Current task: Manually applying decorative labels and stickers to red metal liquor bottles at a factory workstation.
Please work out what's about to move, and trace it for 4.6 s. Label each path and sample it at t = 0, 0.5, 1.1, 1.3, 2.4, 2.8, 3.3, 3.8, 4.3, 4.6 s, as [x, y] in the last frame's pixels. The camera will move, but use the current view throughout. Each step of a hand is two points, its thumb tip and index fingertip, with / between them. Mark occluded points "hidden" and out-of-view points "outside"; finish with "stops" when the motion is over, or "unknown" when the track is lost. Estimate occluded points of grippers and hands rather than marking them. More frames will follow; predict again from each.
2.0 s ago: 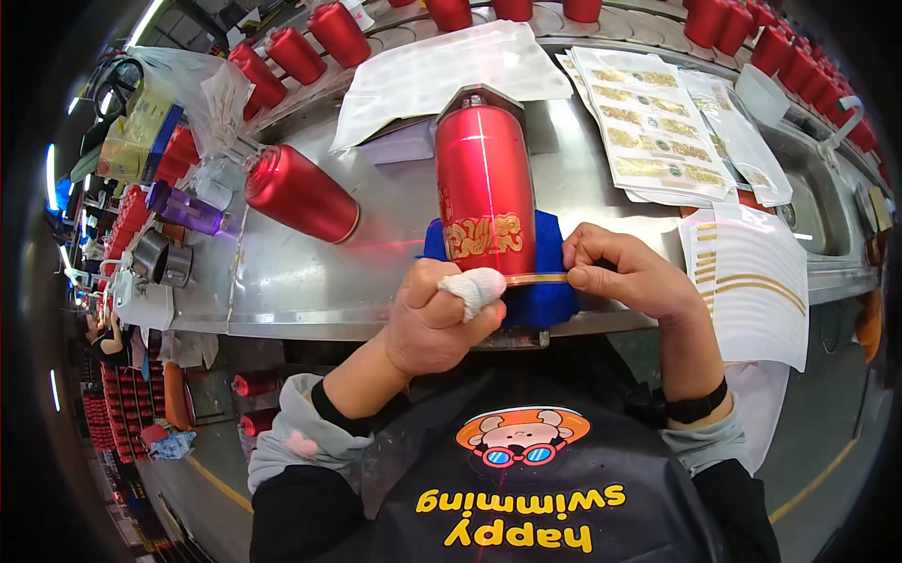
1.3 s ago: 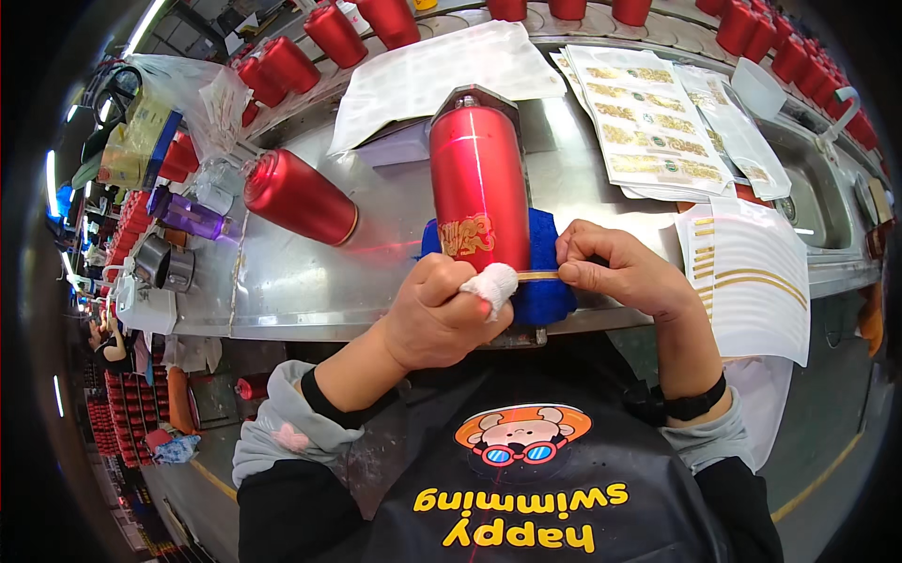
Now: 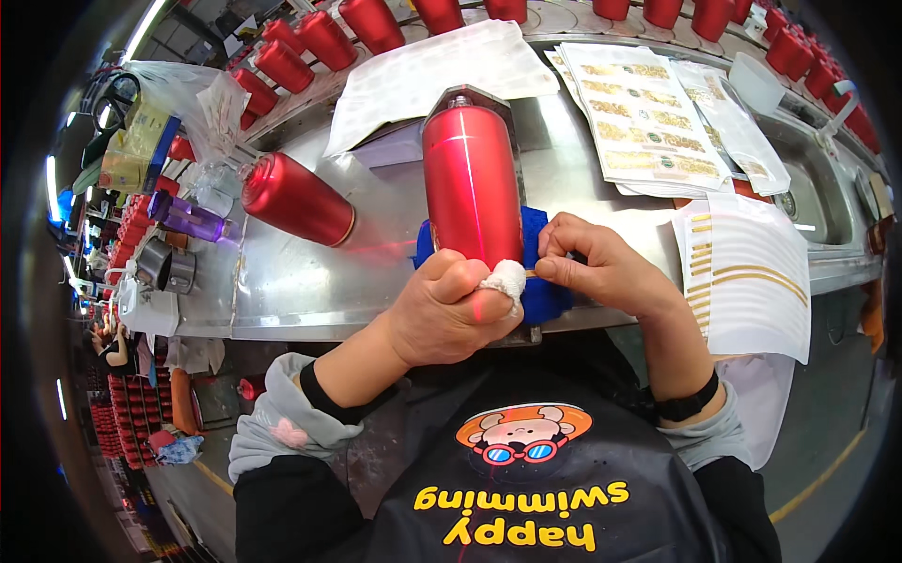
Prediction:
thin gold decal strip: [528, 273] [511, 276] [497, 278] [498, 278] [494, 282] [498, 276] [503, 269] [497, 266] [502, 260] [507, 257]
green squeegee: hidden hidden hidden hidden [551, 262] [563, 253] [557, 252] [559, 243] [574, 238] [573, 239]
left hand: [481, 312]/[506, 311] [478, 310]/[488, 312] [482, 274]/[460, 225] [481, 280]/[452, 236] [502, 283]/[450, 224] [507, 273]/[454, 210] [517, 275]/[459, 204] [513, 269]/[432, 203] [518, 267]/[439, 199] [517, 266]/[442, 198]
right hand: [539, 269]/[560, 273] [531, 271]/[554, 269] [520, 290]/[538, 274] [522, 289]/[539, 273] [550, 258]/[552, 244] [561, 249]/[561, 237] [560, 246]/[561, 236] [558, 239]/[555, 227] [572, 230]/[565, 217] [573, 228]/[564, 220]

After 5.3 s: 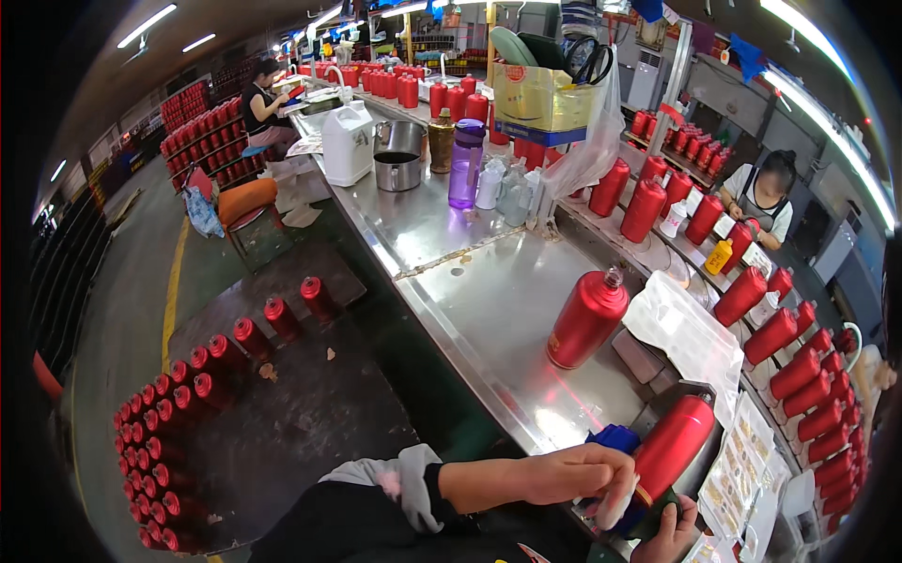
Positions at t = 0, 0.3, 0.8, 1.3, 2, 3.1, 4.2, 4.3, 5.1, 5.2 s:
red metal bottle: [672, 446] [672, 446] [672, 446] [672, 446] [672, 446] [670, 447] [652, 445] [653, 445] [664, 455] [668, 454]
thin gold decal strip: [643, 494] [643, 494] [643, 494] [643, 494] [643, 494] [617, 489] [592, 500] [593, 500] [607, 506] [612, 505]
green squeegee: [665, 507] [662, 510] [660, 512] [661, 512] [660, 512] [685, 536] hidden hidden hidden hidden
gold square text decal: hidden hidden hidden hidden hidden hidden hidden hidden [771, 472] [752, 461]
left hand: [613, 472]/[606, 510] [256, 498]/[333, 555] [234, 516]/outside [242, 522]/outside [245, 526]/outside [616, 492]/[648, 432] [599, 495]/[609, 421] [599, 494]/[610, 421] [614, 503]/[640, 436] [618, 502]/[646, 434]
right hand: [672, 503]/[672, 494] [666, 507]/[668, 498] [667, 508]/[669, 498] [668, 507]/[669, 497] [667, 510]/[670, 506] [694, 531]/[701, 519] [769, 525]/[770, 519] [768, 525]/[770, 522] [769, 474]/[773, 477] [760, 469]/[767, 470]

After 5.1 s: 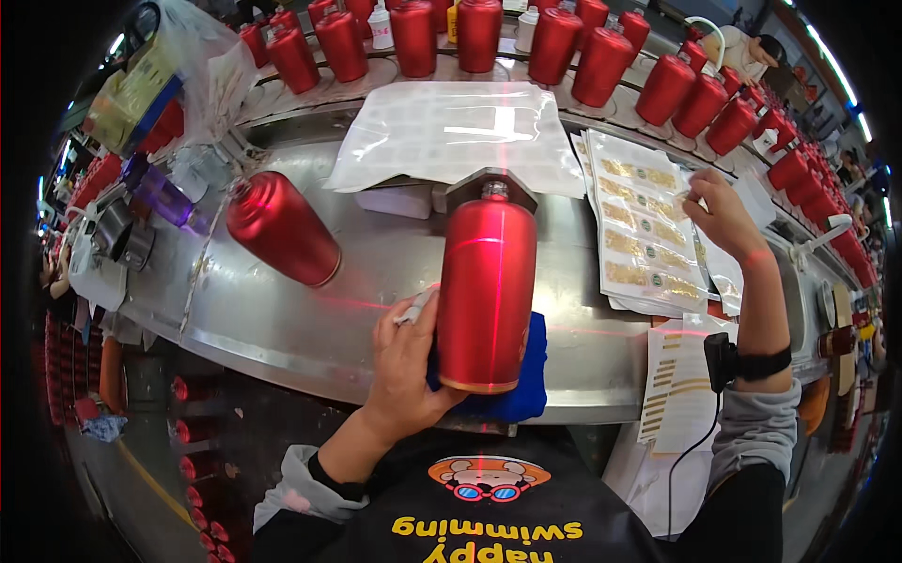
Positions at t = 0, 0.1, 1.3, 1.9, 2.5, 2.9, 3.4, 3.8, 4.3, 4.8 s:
gold square text decal: [691, 201] [644, 212] [489, 273] [495, 270] [486, 264] stops
left hand: [482, 381]/[437, 293] [483, 379]/[437, 290] [479, 257]/[448, 212] [487, 250]/[446, 200] [477, 252]/[441, 201] [475, 255]/[443, 202] [443, 242]/[441, 209] [475, 265]/[449, 213] [478, 270]/[450, 214] [484, 269]/[445, 210]
right hand: [689, 205]/[697, 206] [665, 217]/[677, 213] [506, 305]/[504, 252] [501, 275]/[538, 221] [494, 274]/[534, 220] [494, 272]/[532, 218] [522, 262]/[537, 219] [497, 276]/[538, 218] [502, 279]/[538, 219] [508, 222]/[522, 200]

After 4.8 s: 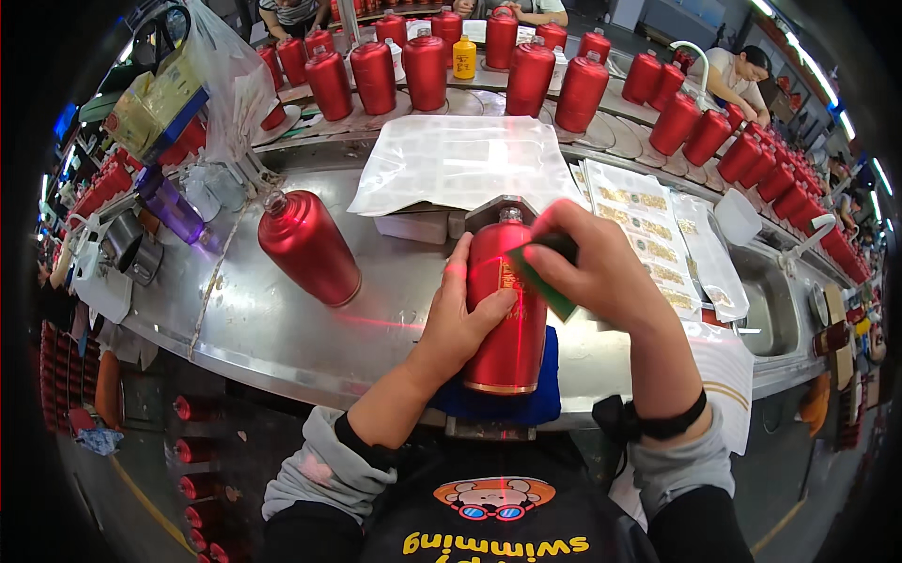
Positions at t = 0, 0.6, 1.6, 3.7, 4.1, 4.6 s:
red metal bottle: [505, 307] [506, 302] [500, 308] [221, 518] stops
green squeegee: [545, 274] [533, 322] hidden hidden hidden hidden
left hand: [510, 290]/[467, 236] [498, 397]/[446, 309] [493, 205]/[519, 234] [207, 512]/[207, 518] [208, 520]/[212, 529] [212, 516]/[213, 518]
right hand: [533, 247]/[544, 227] [526, 330]/[531, 309] [593, 153]/[583, 138] unknown

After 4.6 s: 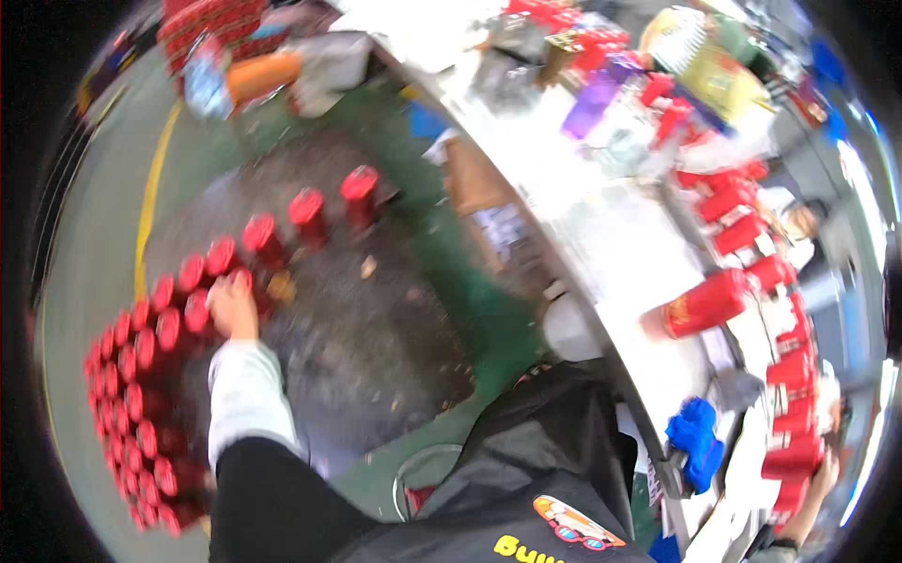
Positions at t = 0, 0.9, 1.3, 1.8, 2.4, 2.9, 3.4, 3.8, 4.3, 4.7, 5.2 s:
green squeegee: hidden hidden [732, 441] hidden hidden hidden hidden hidden hidden hidden [771, 386]
white cover paper sheet: [738, 333] [738, 333] [738, 333] [738, 333] [738, 333] [738, 333] [739, 327] [739, 326] [747, 346] [747, 341] [755, 343]
left hand: [240, 279]/[235, 280] [698, 475]/[746, 435] [700, 470]/[738, 421] [714, 339]/[700, 317] [692, 346]/[675, 304] [691, 310]/[687, 291] [709, 294]/[715, 282] [721, 296]/[731, 277] [787, 325]/[791, 310] [733, 356]/[745, 357] [758, 331]/[755, 336]
right hand: [831, 451]/[830, 449] [777, 422]/[761, 415] [762, 404]/[742, 402] [777, 410]/[772, 404] [772, 368]/[772, 359] [763, 384]/[764, 373] [763, 382]/[763, 371] [764, 375]/[764, 366] [770, 342]/[769, 343] [751, 385]/[753, 392] [767, 383]/[782, 371]

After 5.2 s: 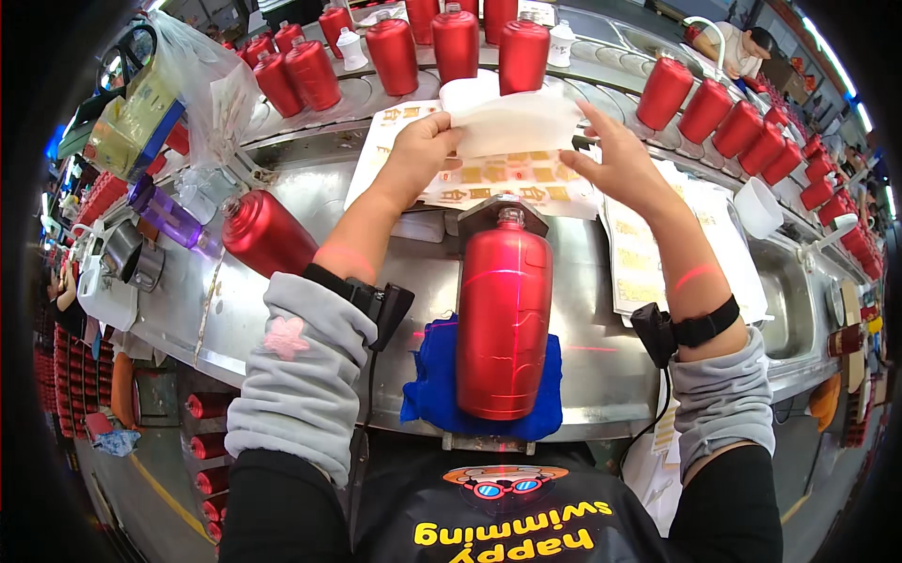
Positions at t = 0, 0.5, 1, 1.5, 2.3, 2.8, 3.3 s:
green squeegee: [581, 144] hidden hidden hidden hidden hidden [709, 484]
white cover paper sheet: [514, 121] [513, 95] [539, 87] [721, 180] [777, 430] [688, 494] hidden
long gold lettering decal: hidden hidden hidden hidden [793, 437] [758, 420] [730, 451]
left hand: [463, 130]/[474, 132] [442, 124]/[442, 105] [402, 101]/[463, 132] [674, 257]/[645, 148] [784, 434]/[791, 420] [756, 411]/[761, 406] [721, 466]/[727, 455]
right hand: [566, 150]/[576, 108] [556, 86]/[557, 81] [621, 76]/[599, 54] [792, 276]/[820, 265] [814, 479]/[824, 473] [730, 511]/[720, 512] [749, 445]/[737, 448]

